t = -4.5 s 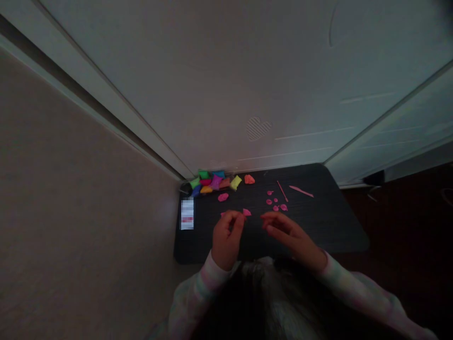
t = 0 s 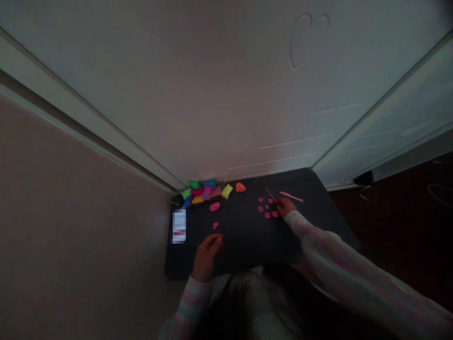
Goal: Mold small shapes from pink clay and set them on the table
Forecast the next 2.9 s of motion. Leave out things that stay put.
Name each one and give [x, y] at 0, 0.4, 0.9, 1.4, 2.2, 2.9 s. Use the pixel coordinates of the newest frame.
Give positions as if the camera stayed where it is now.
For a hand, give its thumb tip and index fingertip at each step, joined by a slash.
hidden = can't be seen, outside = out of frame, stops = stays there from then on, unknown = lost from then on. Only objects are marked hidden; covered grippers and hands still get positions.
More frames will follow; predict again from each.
pink clay piece: [215, 225] [215, 225] [214, 226] [217, 214] [226, 234] [235, 248]
left hand: [221, 237]/[222, 238] [206, 230]/[205, 228] [217, 223]/[215, 220] [222, 216]/[220, 214] [230, 229]/[237, 239] [234, 239]/[238, 248]

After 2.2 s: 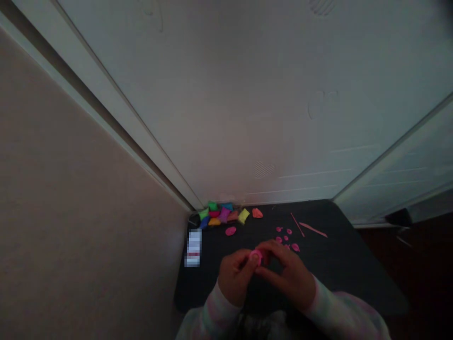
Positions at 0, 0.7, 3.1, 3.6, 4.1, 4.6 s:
pink clay piece: [256, 257] [265, 273] [272, 262] [275, 245] [257, 247] [261, 251]
left hand: [257, 254]/[263, 265] [261, 264]/[263, 276] [230, 251]/[227, 251] [268, 251]/[266, 236] [261, 250]/[264, 253] [248, 239]/[254, 251]
right hand: [256, 268]/[254, 255] [259, 270]/[264, 278] [271, 261]/[271, 263] [272, 245]/[277, 244] [263, 259]/[254, 250] [261, 251]/[260, 257]

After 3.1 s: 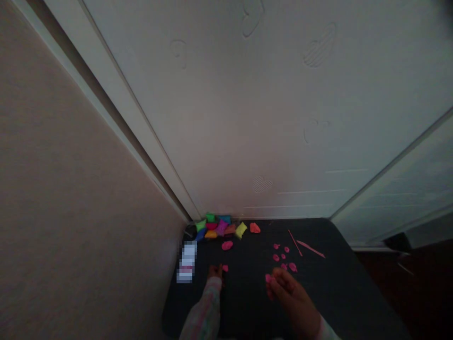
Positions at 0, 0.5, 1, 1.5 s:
pink clay piece: [269, 280] [272, 261] [255, 262] [260, 265]
left hand: [225, 267]/[223, 267] [265, 268]/[264, 252] [258, 265]/[261, 269] [246, 253]/[252, 266]
right hand: [268, 279]/[267, 281] [269, 261]/[274, 261] [260, 275]/[251, 266] [258, 266]/[257, 273]

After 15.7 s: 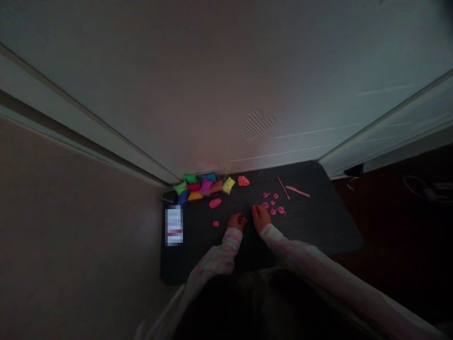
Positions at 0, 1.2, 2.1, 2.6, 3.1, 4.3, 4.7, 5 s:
pink clay piece: hidden hidden [242, 221] [244, 219] [254, 209] [262, 250] [278, 267] [272, 270]
left hand: [242, 214]/[240, 211] [232, 228]/[233, 228] [232, 227]/[231, 225] [246, 219]/[246, 215] [257, 206]/[253, 207] [262, 262]/[261, 260] [286, 286]/[278, 281] [275, 281]/[274, 297]
right hand: [249, 205]/[250, 200] [240, 202]/[246, 197] [244, 199]/[248, 194] [312, 238]/[309, 235] [294, 216]/[288, 214] [272, 267]/[263, 263] [278, 281]/[270, 279] [301, 283]/[271, 275]

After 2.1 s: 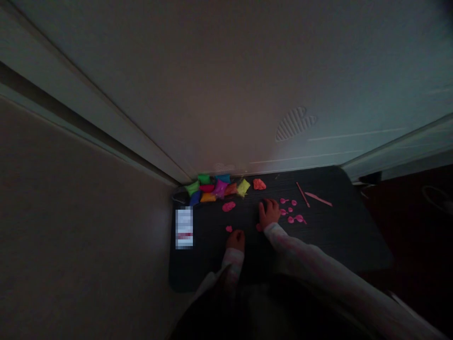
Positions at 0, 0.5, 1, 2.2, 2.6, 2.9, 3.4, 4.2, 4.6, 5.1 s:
pink clay piece: [258, 227] [260, 225] [280, 218] [344, 296] [385, 332] outside outside outside [362, 338] outside
left hand: [246, 233]/[244, 230] [263, 225]/[262, 221] [284, 215]/[278, 215] [349, 315]/[332, 303] outside outside outside outside outside outside
right hand: [261, 203]/[265, 198] [341, 252]/[337, 249] [330, 230]/[319, 226] [378, 333]/[346, 314] outside unknown

